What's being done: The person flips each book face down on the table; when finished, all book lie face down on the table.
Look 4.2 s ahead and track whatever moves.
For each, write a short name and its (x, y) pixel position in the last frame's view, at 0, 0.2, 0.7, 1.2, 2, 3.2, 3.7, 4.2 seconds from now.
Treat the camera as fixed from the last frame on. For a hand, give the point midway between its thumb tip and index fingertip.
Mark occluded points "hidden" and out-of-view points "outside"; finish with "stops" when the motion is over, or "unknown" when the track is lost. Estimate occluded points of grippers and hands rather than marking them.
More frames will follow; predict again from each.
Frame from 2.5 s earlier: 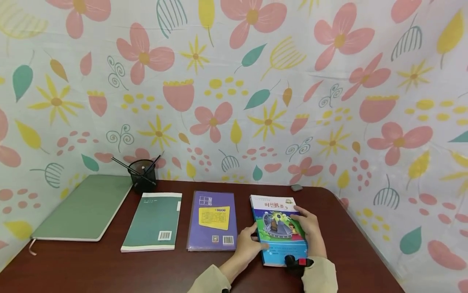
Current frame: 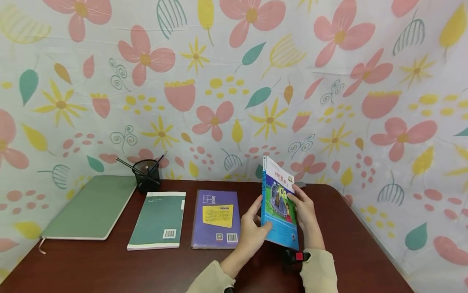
blue and white illustrated book: (280, 204) (280, 203) (276, 207) (277, 204) (279, 203) (279, 193) (275, 194) (275, 194)
left hand: (274, 208) (275, 207) (272, 205) (276, 205) (287, 210) (292, 214) (296, 217) (296, 216)
right hand: (297, 188) (296, 188) (289, 189) (287, 177) (285, 173) (295, 173) (298, 173) (303, 172)

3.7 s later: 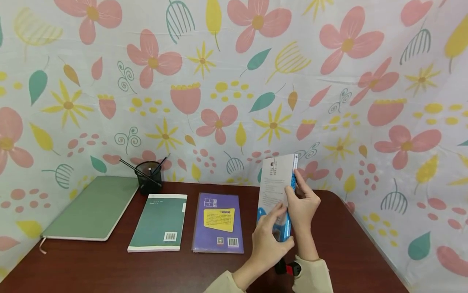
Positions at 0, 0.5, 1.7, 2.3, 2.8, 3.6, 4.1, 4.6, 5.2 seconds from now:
blue and white illustrated book: (278, 198) (277, 198) (273, 201) (273, 203) (272, 202) (273, 210) (275, 216) (275, 223) (276, 225)
left hand: (298, 221) (298, 221) (265, 202) (263, 201) (260, 201) (263, 207) (265, 216) (264, 223) (265, 225)
right hand: (300, 177) (306, 176) (306, 177) (307, 178) (306, 179) (307, 189) (306, 198) (302, 205) (301, 208)

